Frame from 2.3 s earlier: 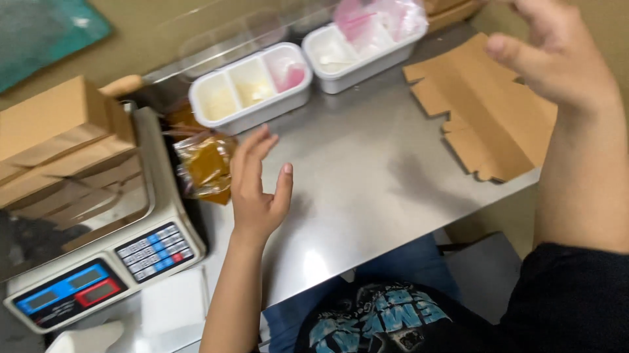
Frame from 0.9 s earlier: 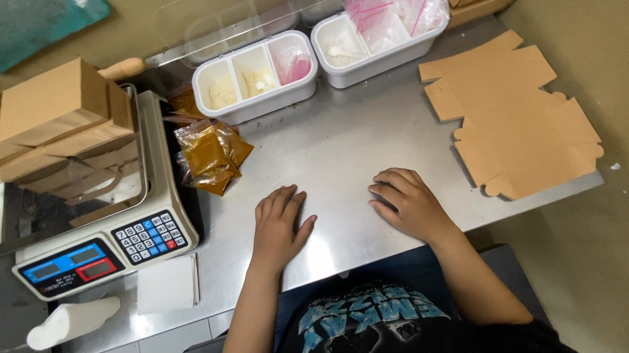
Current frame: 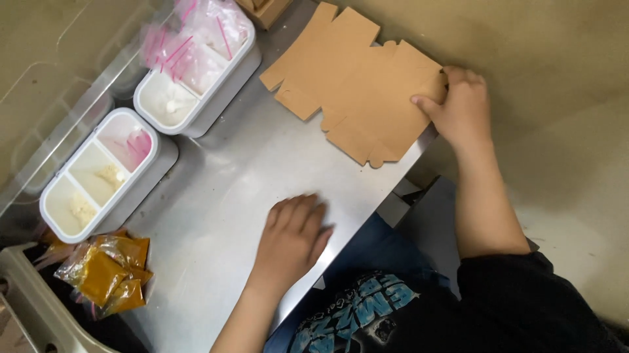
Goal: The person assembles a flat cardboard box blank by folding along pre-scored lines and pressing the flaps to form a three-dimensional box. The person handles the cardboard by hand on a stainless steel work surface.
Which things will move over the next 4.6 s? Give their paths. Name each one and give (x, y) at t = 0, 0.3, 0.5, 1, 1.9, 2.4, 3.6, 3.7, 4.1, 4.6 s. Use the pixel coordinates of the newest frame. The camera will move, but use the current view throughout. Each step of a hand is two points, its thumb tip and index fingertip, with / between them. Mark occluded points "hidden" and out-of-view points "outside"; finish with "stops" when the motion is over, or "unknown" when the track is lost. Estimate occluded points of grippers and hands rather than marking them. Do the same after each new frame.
brown cardboard box blank: (354, 86) (354, 86) (354, 86) (354, 86) (354, 86) (354, 76) (322, 58) (316, 58) (304, 93) (260, 122)
left hand: (333, 230)/(324, 206) (377, 178)/(373, 153) (389, 164)/(387, 139) (387, 158)/(389, 137) (380, 151)/(387, 141) (375, 151)/(384, 142) (289, 102)/(295, 82) (269, 98)/(275, 88) (207, 127)/(215, 140) (168, 195)/(122, 140)
right hand: (416, 100)/(443, 73) (412, 98)/(444, 67) (416, 95)/(445, 65) (421, 94)/(446, 64) (428, 104)/(447, 81) (433, 102)/(449, 79) (359, 20)/(374, 39) outside/(360, 15) outside/(314, 22) outside

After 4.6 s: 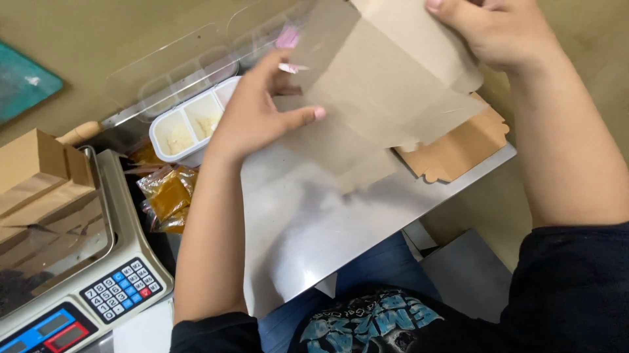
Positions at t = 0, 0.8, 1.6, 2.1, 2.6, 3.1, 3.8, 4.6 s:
brown cardboard box blank: (371, 93) (276, 208) (297, 201) (292, 200) (279, 199) (278, 192) stops
left hand: (321, 101)/(313, 55) (270, 158)/(262, 159) (347, 292)/(339, 229) (301, 265)/(310, 252) (282, 266)/(278, 255) (283, 246)/(269, 224) (281, 253)/(280, 246) (277, 250)/(279, 244)
right hand: (432, 1)/(435, 4) (576, 204)/(581, 184) (397, 225)/(374, 178) (363, 247)/(341, 215) (329, 234)/(326, 227) (316, 225)/(310, 206) (309, 231)/(302, 222) (327, 231)/(328, 232)

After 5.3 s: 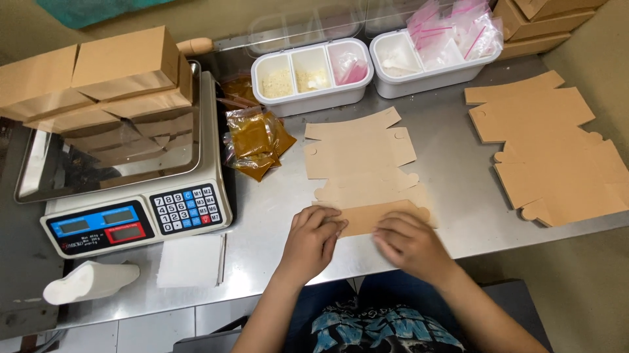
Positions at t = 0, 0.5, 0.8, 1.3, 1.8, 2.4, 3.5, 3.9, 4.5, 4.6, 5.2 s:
brown cardboard box blank: (364, 174) (364, 173) (364, 174) (366, 174) (366, 174) (366, 175) (364, 175) (364, 176) (373, 188) (369, 185) (364, 182)
left hand: (339, 233)/(345, 229) (340, 233)/(345, 229) (340, 233)/(345, 230) (340, 233)/(347, 229) (339, 234)/(346, 231) (337, 234)/(349, 227) (332, 234)/(347, 227) (348, 239)/(339, 229) (345, 205)/(336, 200) (344, 203)/(335, 180) (346, 232)/(343, 227)
right hand: (375, 237)/(375, 236) (370, 240)/(368, 238) (352, 243)/(351, 241) (415, 234)/(414, 234) (345, 245)/(348, 244) (417, 234)/(417, 230) (423, 231)/(423, 226) (409, 235)/(416, 185) (416, 208)/(425, 193) (411, 206)/(423, 186) (404, 204)/(404, 193)

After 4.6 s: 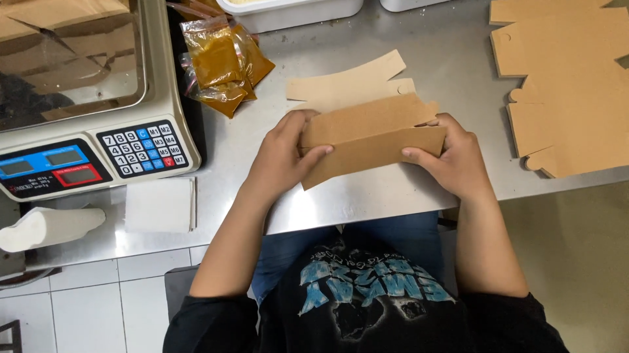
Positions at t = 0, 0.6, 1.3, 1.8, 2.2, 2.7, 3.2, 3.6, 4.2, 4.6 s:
left hand: (329, 149)/(318, 120) (330, 180)/(328, 175) (327, 183)/(326, 181) (327, 183)/(326, 181) (328, 185)/(328, 183) (326, 183)/(328, 181) (326, 184)/(328, 181) (327, 185)/(328, 182) (328, 185)/(330, 181) (326, 188)/(326, 185)
right hand: (407, 152)/(424, 129) (399, 150)/(400, 137) (403, 175)/(410, 166) (339, 183)/(341, 180) (412, 168)/(413, 170) (355, 184)/(356, 178) (372, 182)/(373, 176) (365, 185)/(368, 181) (339, 193)/(342, 189) (384, 177)/(385, 181)

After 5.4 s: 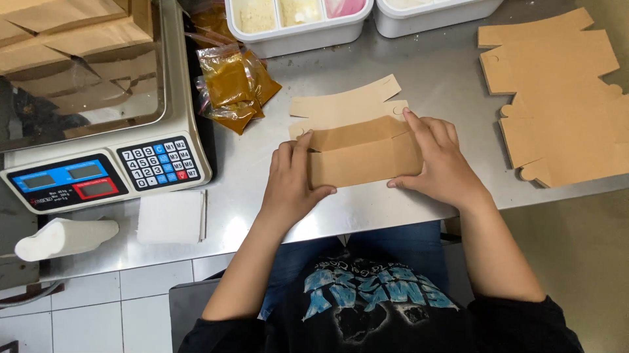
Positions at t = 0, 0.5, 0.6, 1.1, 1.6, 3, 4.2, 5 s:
brown cardboard box blank: (357, 139) (352, 148) (352, 153) (356, 154) (343, 134) (348, 132) stops
left hand: (332, 191)/(308, 132) (324, 209)/(315, 159) (325, 209)/(334, 181) (321, 194)/(320, 196) (315, 170)/(285, 137) (323, 183)/(323, 176) stops
right hand: (394, 188)/(406, 111) (412, 178)/(423, 166) (410, 185)/(416, 186) (414, 174)/(430, 154) (380, 162)/(418, 108) (368, 178)/(384, 170) (339, 191)/(338, 190) (334, 189)/(334, 189)

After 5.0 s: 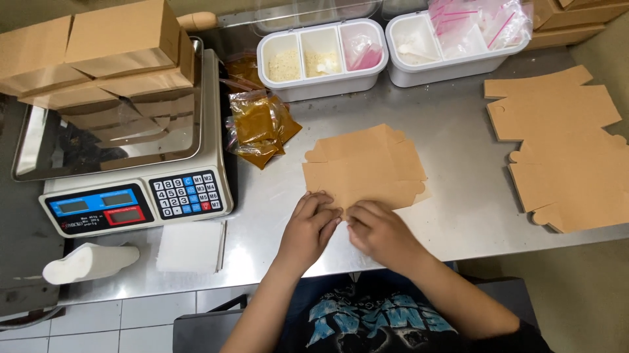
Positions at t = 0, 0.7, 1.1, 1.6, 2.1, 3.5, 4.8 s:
brown cardboard box blank: (364, 170) (364, 170) (364, 172) (363, 173) (362, 173) (370, 196) (372, 193)
left hand: (340, 220)/(339, 214) (340, 219)/(339, 213) (339, 220)/(339, 213) (337, 224)/(307, 180) (338, 218)/(316, 175) (335, 237)/(344, 226) (335, 159)/(322, 128)
right hand: (350, 225)/(350, 225) (358, 227)/(358, 228) (378, 222)/(379, 222) (418, 215)/(438, 172) (408, 199)/(428, 161) (428, 221)/(419, 214) (340, 255)/(349, 203)

